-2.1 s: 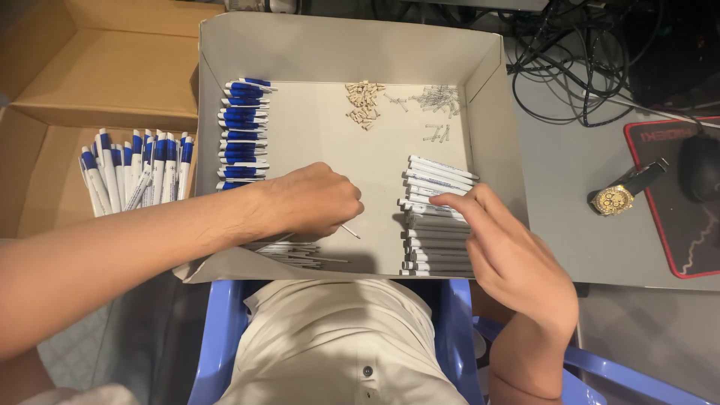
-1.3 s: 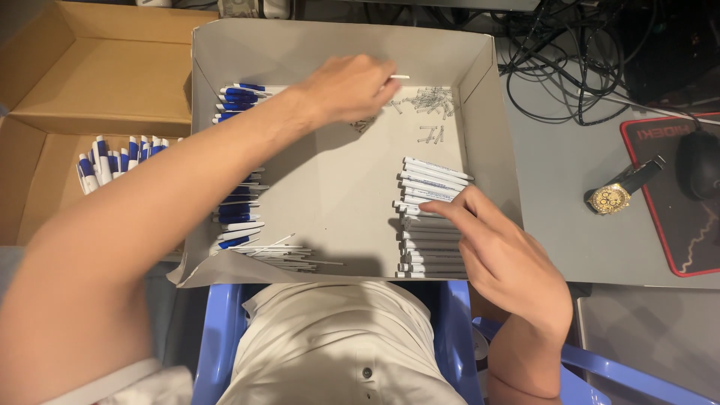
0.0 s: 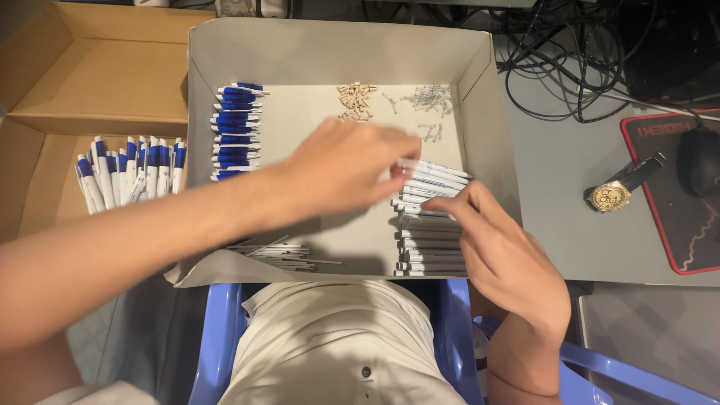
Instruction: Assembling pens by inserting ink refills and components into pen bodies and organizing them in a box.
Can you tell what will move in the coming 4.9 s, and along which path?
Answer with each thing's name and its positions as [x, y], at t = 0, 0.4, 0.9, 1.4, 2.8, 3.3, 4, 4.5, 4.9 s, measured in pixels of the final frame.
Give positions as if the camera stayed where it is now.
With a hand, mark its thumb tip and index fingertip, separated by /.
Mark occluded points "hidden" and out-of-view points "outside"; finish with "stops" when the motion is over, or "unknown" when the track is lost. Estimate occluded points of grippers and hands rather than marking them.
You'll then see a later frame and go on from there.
thin white ink refill: [404, 164] [411, 223] [417, 229] [421, 222] [434, 221] hidden hidden [354, 126] [314, 176]
white pen barrel: [436, 169] [436, 169] [436, 169] [436, 169] [436, 169] [436, 169] [432, 160] [401, 168] [385, 209]
small metal spring: hidden hidden hidden hidden hidden hidden hidden [365, 122] [329, 165]
left hand: [399, 170]/[398, 173] [398, 218]/[399, 213] [416, 232]/[411, 212] [433, 235]/[407, 210] [433, 234]/[410, 217] [400, 152]/[399, 143] [379, 136]/[402, 139] [353, 155]/[361, 149] [333, 203]/[349, 194]
right hand: [475, 232]/[429, 206] [446, 223]/[432, 212] [442, 226]/[431, 229] [444, 232]/[429, 230] [451, 224]/[438, 227] [463, 235]/[454, 237] [471, 231]/[469, 235] [468, 227]/[461, 228] [447, 228]/[455, 206]

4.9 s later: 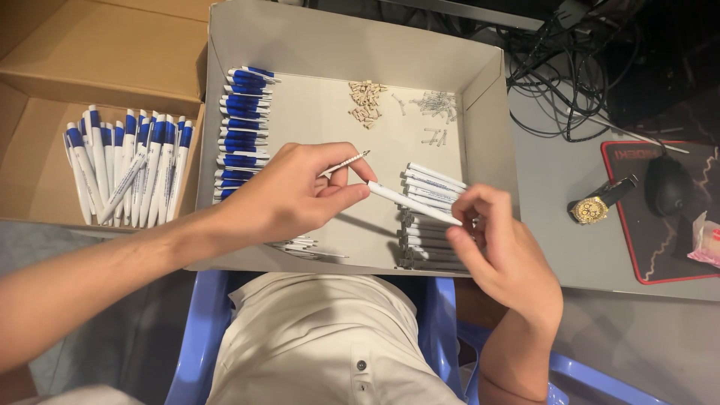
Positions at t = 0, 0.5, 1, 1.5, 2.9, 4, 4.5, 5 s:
thin white ink refill: [340, 166] [348, 187] [343, 204] hidden hidden hidden hidden hidden
white pen barrel: [414, 204] [416, 222] [418, 218] [418, 222] [456, 224] [453, 215] [446, 219] [444, 221]
small metal spring: [357, 158] [365, 181] [358, 202] hidden hidden hidden hidden hidden
left hand: [358, 195]/[372, 187] [367, 212]/[379, 209] [353, 210]/[331, 235] [373, 212]/[383, 201] [341, 93]/[348, 95] [411, 129]/[431, 138] [447, 198]/[451, 200] [440, 193]/[447, 196]
right hand: [456, 227]/[466, 207] [447, 233]/[425, 224] [455, 230]/[435, 232] [446, 232]/[431, 231] [446, 236]/[453, 243] [447, 233]/[443, 238] [444, 236]/[460, 249] [443, 237]/[457, 249]

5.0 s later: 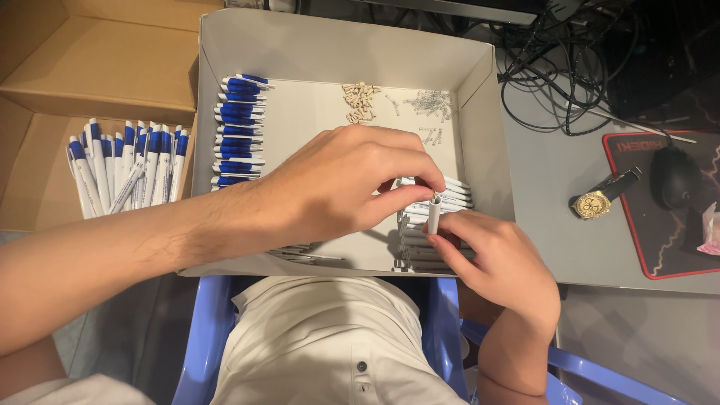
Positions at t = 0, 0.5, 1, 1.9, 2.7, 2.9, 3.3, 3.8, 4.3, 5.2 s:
white pen barrel: [433, 219] [432, 220] [433, 221] [396, 200] [428, 184] [423, 191] [418, 193] [415, 196] [400, 207] [387, 208]
blue pen top with clip: [253, 79] [253, 79] [253, 79] [253, 79] [253, 79] [257, 84] [264, 94] [274, 107] [348, 165] [334, 174]
small beige click piece: [435, 196] [435, 200] [421, 188] [401, 170] [436, 162] [431, 164] [423, 159] [418, 165] [385, 179] hidden
left hand: [425, 191]/[433, 195] [427, 191]/[432, 196] [430, 199]/[439, 204] [532, 357]/[505, 374] [414, 251]/[366, 245] [246, 80]/[250, 89] [220, 97]/[226, 116] [269, 112]/[265, 104] [326, 121]/[321, 150] [321, 147]/[324, 175]
right hand: [436, 236]/[452, 248] [435, 237]/[449, 248] [435, 237]/[452, 248] [392, 224]/[403, 233] [433, 227]/[430, 224] [418, 216]/[425, 224] [414, 221]/[425, 232] [412, 221]/[426, 240] [409, 226]/[427, 245] [411, 227]/[406, 224]

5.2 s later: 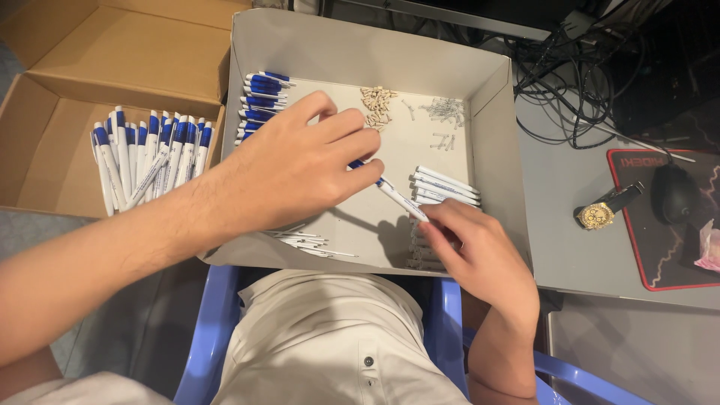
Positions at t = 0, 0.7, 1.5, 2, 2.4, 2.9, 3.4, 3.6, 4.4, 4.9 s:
white pen barrel: [406, 204] [390, 222] [389, 213] [391, 203] [385, 197] [399, 209] [398, 216] stops
blue pen top with clip: [360, 168] [340, 214] hidden hidden hidden hidden hidden [338, 216] [339, 216] hidden
left hand: [350, 141]/[351, 168] [366, 232]/[381, 215] [358, 226]/[366, 209] [351, 210]/[360, 205] [353, 210]/[366, 195] [356, 210]/[360, 211] [359, 220]/[361, 216] [361, 229]/[365, 210] [358, 231]/[360, 214] [359, 223]/[361, 215]
right hand: [426, 225]/[421, 222] [422, 223]/[404, 214] [429, 214]/[416, 222] [500, 318]/[494, 316] [459, 280]/[468, 230] [441, 222]/[427, 207] [441, 222]/[428, 216] stops

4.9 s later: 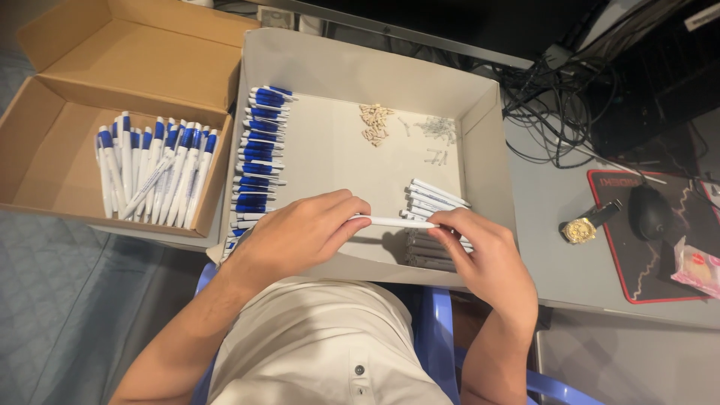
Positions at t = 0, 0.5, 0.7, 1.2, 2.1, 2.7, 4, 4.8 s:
white pen barrel: [395, 222] [395, 224] [396, 224] [396, 223] [393, 225] [379, 211] [160, 172] hidden
blue pen top with clip: hidden hidden hidden hidden [345, 219] [293, 205] [157, 129] hidden
left hand: [360, 227]/[362, 221] [360, 227]/[362, 222] [363, 225]/[365, 222] [362, 224]/[364, 221] [367, 231]/[376, 216] [336, 220]/[320, 187] [175, 112]/[159, 93] [278, 235]/[271, 222]
right hand: [436, 230]/[423, 225] [431, 233]/[423, 222] [435, 233]/[423, 226] [428, 233]/[419, 223] [431, 232]/[417, 234] [426, 246]/[419, 220] [493, 235]/[487, 239] [481, 240]/[476, 242]

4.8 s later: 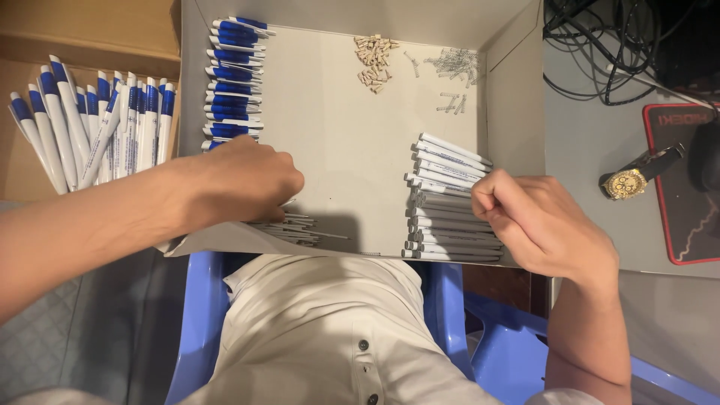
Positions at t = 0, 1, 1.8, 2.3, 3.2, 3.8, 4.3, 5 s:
thin white ink refill: hidden [373, 58] [367, 72] [410, 170] [384, 69] [412, 64] [409, 64] [441, 42]
left hand: [266, 206]/[254, 194] [356, 60]/[349, 60] [351, 68]/[349, 63] [403, 165]/[411, 145] [377, 81]/[349, 86] [380, 48]/[394, 54] [398, 45]/[401, 41] [422, 46]/[433, 27]
right hand: [507, 209]/[500, 212] [502, 209]/[498, 209] [502, 203]/[498, 204] [458, 160]/[450, 160] [499, 126]/[492, 160] [471, 139]/[466, 152] [492, 139]/[466, 140] [514, 142]/[487, 155]

